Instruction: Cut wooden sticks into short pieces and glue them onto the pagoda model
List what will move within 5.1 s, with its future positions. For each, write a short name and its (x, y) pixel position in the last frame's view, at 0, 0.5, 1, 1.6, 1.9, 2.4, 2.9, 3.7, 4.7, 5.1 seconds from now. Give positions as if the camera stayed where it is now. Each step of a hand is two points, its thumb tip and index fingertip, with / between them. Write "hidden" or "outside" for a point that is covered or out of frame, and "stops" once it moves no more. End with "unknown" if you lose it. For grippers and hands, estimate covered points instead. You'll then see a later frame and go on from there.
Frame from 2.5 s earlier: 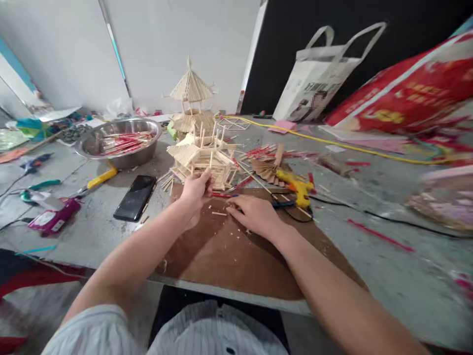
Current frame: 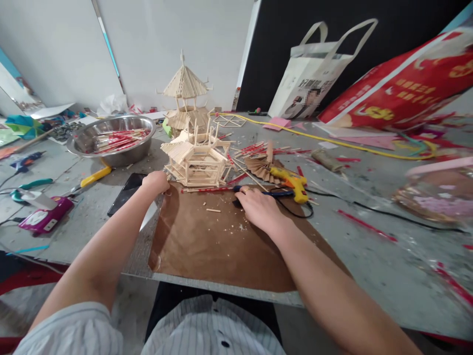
pair of short wooden sticks: hidden (168, 180) (195, 197) (194, 195) (193, 195) (194, 196) (199, 202) (199, 194) (212, 206) (213, 206)
short wooden stick piece: (213, 210) (213, 210) (206, 212) (224, 195) stops
left hand: (167, 191)/(164, 185) (167, 190)/(163, 194) (195, 202)/(194, 206) (196, 198)/(194, 202) (194, 199)/(192, 203) (191, 203)/(191, 206) (192, 208)/(191, 212) (196, 202)/(193, 206) (213, 213)/(212, 216) (212, 213)/(212, 217)
right hand: (248, 201)/(239, 200) (219, 203)/(212, 196) (202, 218)/(200, 196) (232, 193)/(227, 194) (229, 183)/(227, 178) (215, 175)/(214, 177) (222, 183)/(222, 180) (215, 206)/(222, 196) (211, 206)/(208, 204) (210, 207)/(208, 206)

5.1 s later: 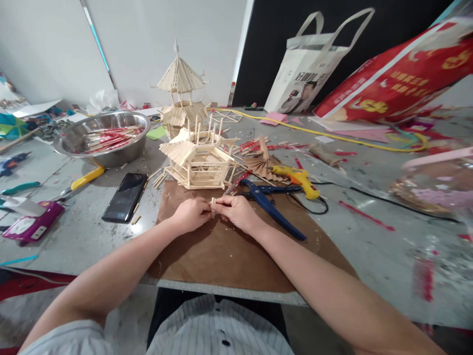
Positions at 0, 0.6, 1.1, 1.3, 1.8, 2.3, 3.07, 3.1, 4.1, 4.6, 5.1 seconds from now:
pair of short wooden sticks: (213, 206) (214, 205) (215, 205) (209, 201) (210, 207) (162, 181) hidden hidden hidden hidden hidden
left hand: (212, 213)/(212, 216) (212, 214)/(212, 216) (213, 215)/(211, 217) (202, 212)/(200, 214) (198, 215)/(195, 219) (163, 193)/(159, 198) (161, 186)/(155, 188) (161, 186)/(155, 187) (202, 208)/(202, 201) (205, 206)/(202, 188) (206, 208)/(203, 190)
right hand: (210, 207)/(208, 206) (211, 207)/(208, 206) (213, 207)/(212, 208) (220, 198)/(218, 204) (221, 200)/(222, 204) (260, 179)/(260, 169) (246, 192)/(246, 186) (246, 192)/(245, 186) (256, 154)/(251, 153) unknown

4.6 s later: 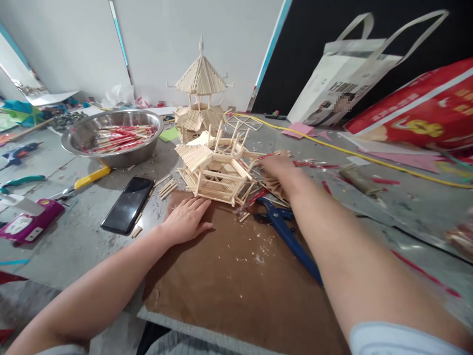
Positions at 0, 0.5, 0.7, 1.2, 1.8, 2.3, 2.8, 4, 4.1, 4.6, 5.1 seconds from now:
pair of wooden chopsticks: hidden hidden (272, 157) (302, 208) (253, 216) (254, 213) (331, 195) (233, 222) stops
red and clear chopstick wrapper: hidden hidden (269, 157) (282, 210) (236, 219) (232, 217) (224, 203) (268, 209) (327, 192) (439, 295) (439, 295)
left hand: (214, 226)/(212, 203) (216, 228)/(214, 206) (215, 229)/(216, 212) (229, 243)/(232, 215) (231, 239)/(226, 248) (227, 232)/(223, 240) (204, 211)/(198, 218) (220, 236)/(218, 231) (220, 235)/(219, 226) (219, 234)/(217, 230) (219, 236)/(216, 231)

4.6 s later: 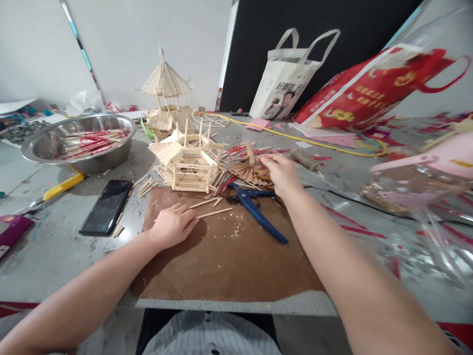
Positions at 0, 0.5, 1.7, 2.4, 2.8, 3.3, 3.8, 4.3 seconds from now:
wooden chopstick: hidden hidden hidden (271, 126) (229, 195) (227, 201) (226, 199) (231, 199)
wooden chopstick: hidden hidden hidden (271, 126) (229, 195) (227, 201) (226, 199) (231, 199)
red and clear chopstick wrapper: hidden hidden hidden (259, 133) (218, 201) (217, 206) stops
left hand: (197, 220)/(195, 218) (196, 221)/(195, 219) (195, 222)/(194, 217) (196, 219)/(199, 208) (196, 220)/(198, 211) (199, 221)/(195, 224) (201, 219)/(198, 226) (200, 218)/(194, 228)

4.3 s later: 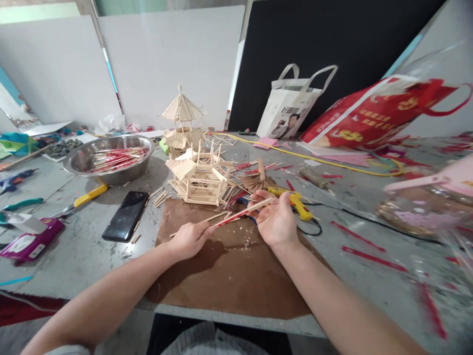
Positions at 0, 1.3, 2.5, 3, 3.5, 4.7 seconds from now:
wooden chopstick: (242, 212) (316, 195) (344, 200) (246, 226) (235, 220) (222, 226)
wooden chopstick: (242, 212) (316, 197) (341, 204) (241, 225) (232, 220) (210, 224)
red and clear chopstick wrapper: (231, 219) (416, 204) (420, 207) hidden hidden hidden
left hand: (213, 228)/(207, 238) (204, 218)/(206, 227) (205, 225)/(202, 221) (203, 225)/(197, 224) (212, 232)/(207, 237) (195, 217)/(194, 216)
right hand: (282, 191)/(261, 194) (379, 180)/(351, 189) (341, 191)/(317, 178) (258, 197)/(245, 210) (238, 207)/(230, 218) (237, 213)/(234, 217)

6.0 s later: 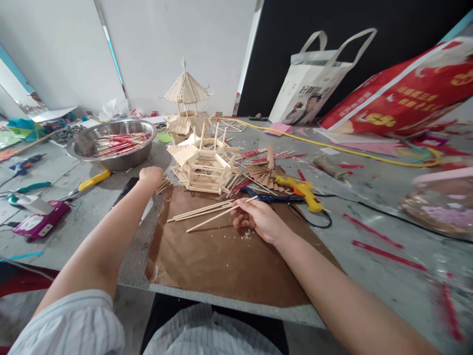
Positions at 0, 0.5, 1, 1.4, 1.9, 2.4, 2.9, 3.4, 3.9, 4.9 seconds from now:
wooden chopstick: (222, 214) (243, 204) (260, 206) (247, 199) (245, 197) (218, 173) (214, 176) (217, 178) (228, 182) (229, 181)
left hand: (165, 180)/(162, 180) (182, 195)/(183, 195) (231, 223)/(229, 223) (228, 227)/(227, 229) (231, 229)/(229, 231) (219, 203)/(217, 206) (219, 203)/(217, 206) (219, 205)/(218, 208) (225, 212)/(222, 217) (227, 213)/(227, 219)
right hand: (236, 201)/(234, 206) (257, 191)/(251, 198) (266, 196)/(263, 204) (237, 210)/(237, 209) (234, 213)/(232, 215) (214, 247)/(210, 239) (194, 288)/(191, 246) (252, 248)/(249, 222) (258, 213)/(257, 218) (224, 222)/(222, 207)

